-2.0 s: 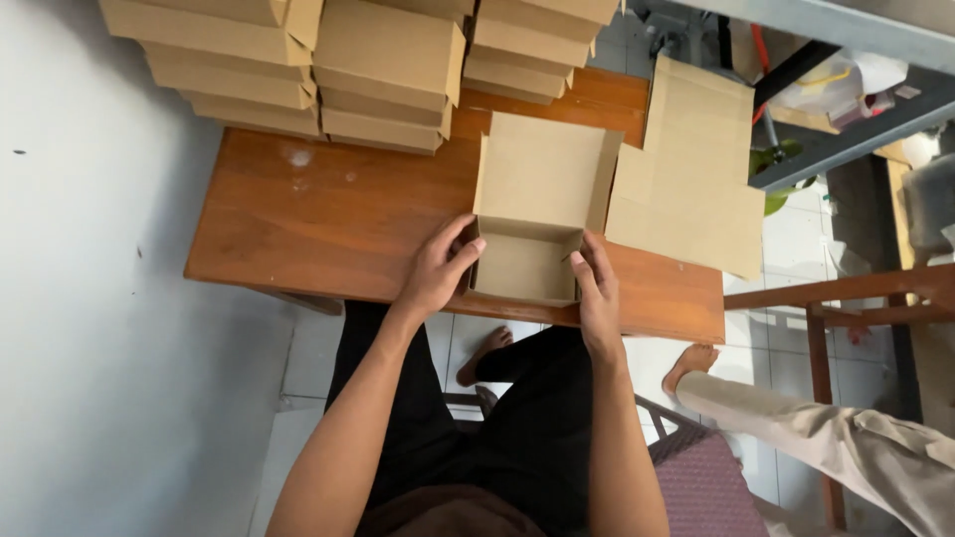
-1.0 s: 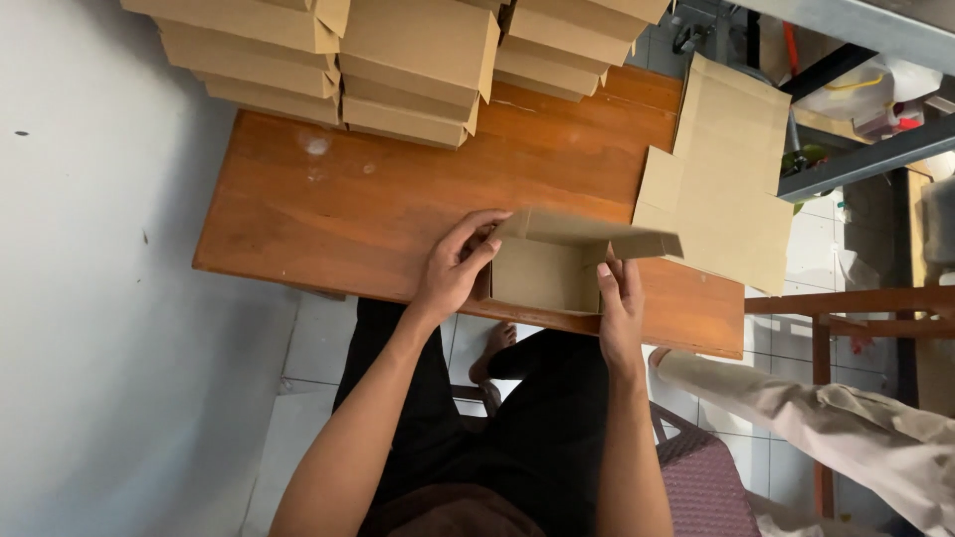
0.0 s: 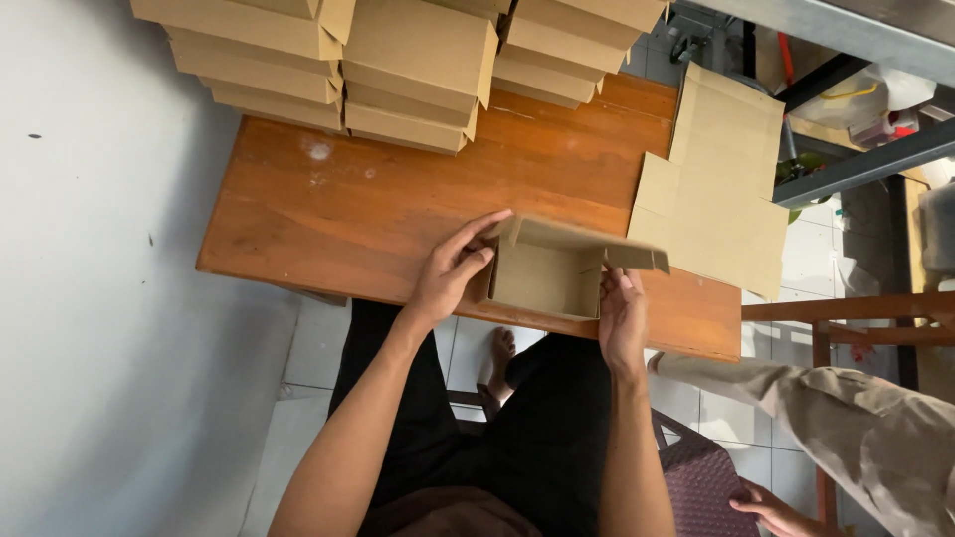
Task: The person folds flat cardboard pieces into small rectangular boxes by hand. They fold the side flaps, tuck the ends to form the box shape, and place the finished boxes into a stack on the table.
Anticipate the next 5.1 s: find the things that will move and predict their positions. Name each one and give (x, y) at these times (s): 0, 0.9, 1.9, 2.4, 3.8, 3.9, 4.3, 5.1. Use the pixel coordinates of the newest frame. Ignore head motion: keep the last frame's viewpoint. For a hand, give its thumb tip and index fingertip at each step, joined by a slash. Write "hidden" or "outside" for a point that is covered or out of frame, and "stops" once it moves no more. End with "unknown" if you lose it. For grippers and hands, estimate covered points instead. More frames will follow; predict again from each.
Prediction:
small brown cardboard box: (549, 268) (550, 270) (546, 239) (547, 243) (533, 240) stops
left hand: (492, 255)/(507, 211) (509, 289)/(513, 218) (540, 287)/(510, 203) (543, 309)/(526, 218) (479, 273)/(482, 259) (476, 280)/(483, 257) (470, 284)/(494, 244) (475, 286)/(498, 246)
right hand: (626, 285)/(619, 252) (602, 283)/(621, 248) (560, 297)/(577, 255) (565, 303)/(578, 253) (564, 300)/(573, 247) (568, 294)/(573, 242) (563, 304)/(566, 256) (550, 304)/(564, 235)

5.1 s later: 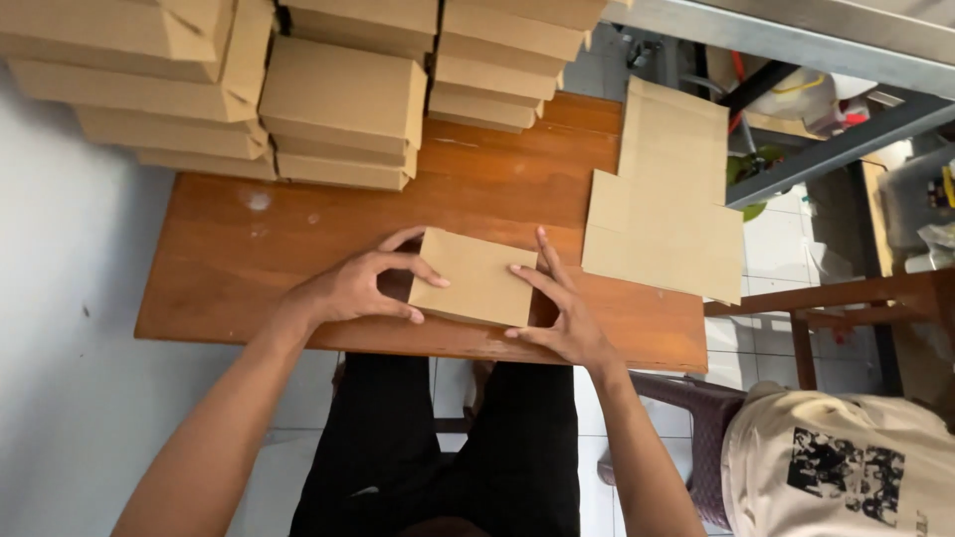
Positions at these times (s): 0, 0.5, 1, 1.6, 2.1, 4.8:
small brown cardboard box: (473, 277) (473, 276) (470, 273) (393, 99) (359, 63) (334, 60)
left hand: (419, 329)/(441, 285) (424, 322)/(443, 280) (369, 315)/(377, 268) (354, 305)/(363, 280) (343, 303)/(355, 282) (352, 309)/(368, 280)
right hand: (502, 337)/(509, 266) (505, 337)/(512, 273) (502, 335)/(510, 272) (441, 183)/(474, 83) (403, 123)/(429, 28) unknown

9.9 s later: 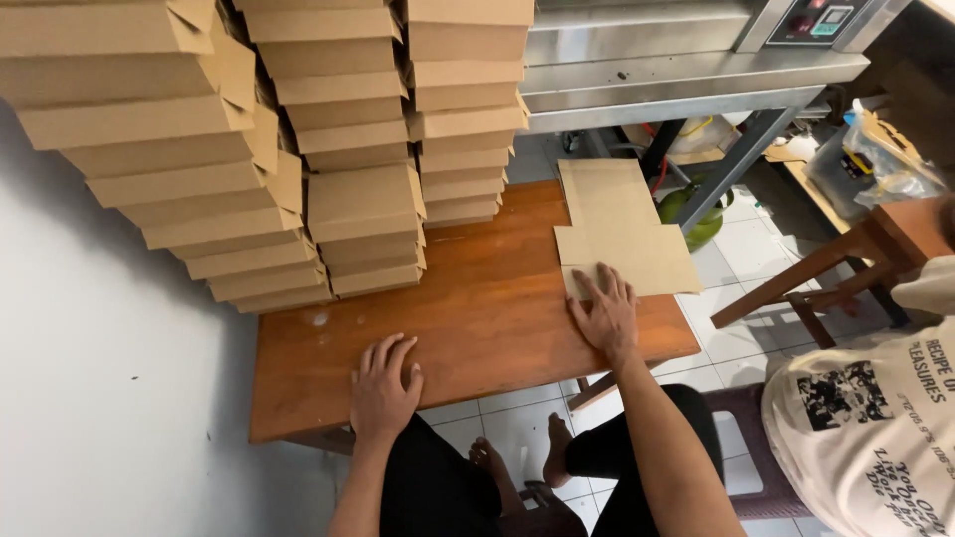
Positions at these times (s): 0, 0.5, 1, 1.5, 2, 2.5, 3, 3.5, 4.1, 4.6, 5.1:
flat cardboard box blank: (618, 228) (618, 228) (618, 228) (618, 228) (618, 228) (618, 228) (618, 228) (618, 228) (621, 225) (610, 241) (540, 303)
left hand: (415, 367)/(413, 343) (413, 370)/(412, 349) (416, 366)/(416, 345) (416, 363)/(415, 341) (416, 362)/(412, 337) (420, 349)/(420, 330) (422, 347)/(431, 322) (412, 353)/(420, 330) stops
right hand: (568, 295)/(575, 271) (569, 299)/(575, 273) (600, 266)/(597, 237) (633, 420)/(616, 429) (553, 467)/(546, 443) (625, 364)/(614, 363) (601, 224)/(596, 214) (613, 293)/(607, 268) (607, 295)/(605, 263) (597, 313)/(585, 287) (536, 384)/(513, 361)

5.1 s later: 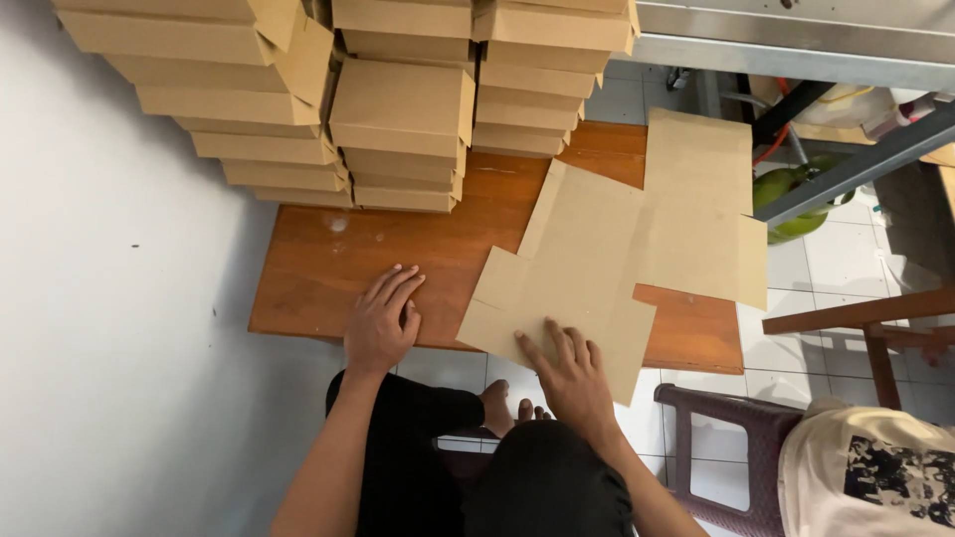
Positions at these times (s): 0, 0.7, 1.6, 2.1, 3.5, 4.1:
flat cardboard box blank: (570, 277) (526, 271) (527, 255) (527, 255) (527, 274) (511, 265)
left hand: (407, 302)/(423, 280) (406, 301)/(424, 277) (444, 319)/(445, 298) (441, 316)/(445, 295) (459, 314)/(450, 267) (507, 323)/(506, 280)
right hand: (536, 364)/(518, 336) (517, 361)/(489, 345) (457, 349)/(446, 316) (610, 360)/(604, 325) (582, 338)/(598, 305) (508, 341)/(518, 299)

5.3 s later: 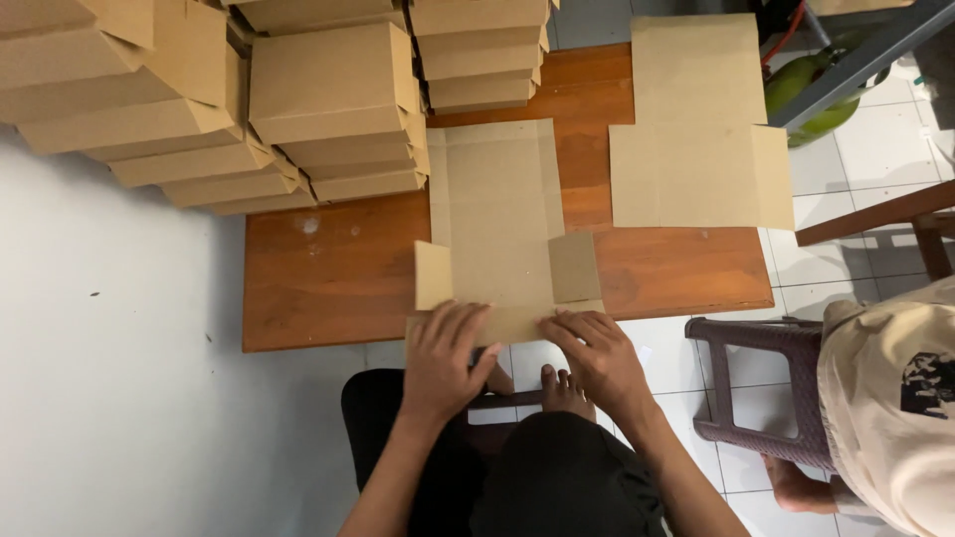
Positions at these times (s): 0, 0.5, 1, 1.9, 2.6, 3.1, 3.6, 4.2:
flat cardboard box blank: (500, 234) (502, 228) (500, 227) (503, 252) (517, 258) (523, 255) (516, 257) (522, 233)
left hand: (500, 344)/(489, 305) (447, 297)/(448, 271) (456, 305)/(445, 268) (428, 376)/(418, 375) (466, 363)/(449, 349) (486, 367)/(477, 356) (462, 349)/(450, 340) (462, 272)/(443, 257)
right hand: (552, 332)/(533, 327) (512, 290)/(505, 284) (535, 333)/(516, 300) (577, 344)/(585, 336) (580, 364)/(595, 310) (591, 356)/(592, 318) (612, 344)/(611, 297) (584, 261)/(609, 232)

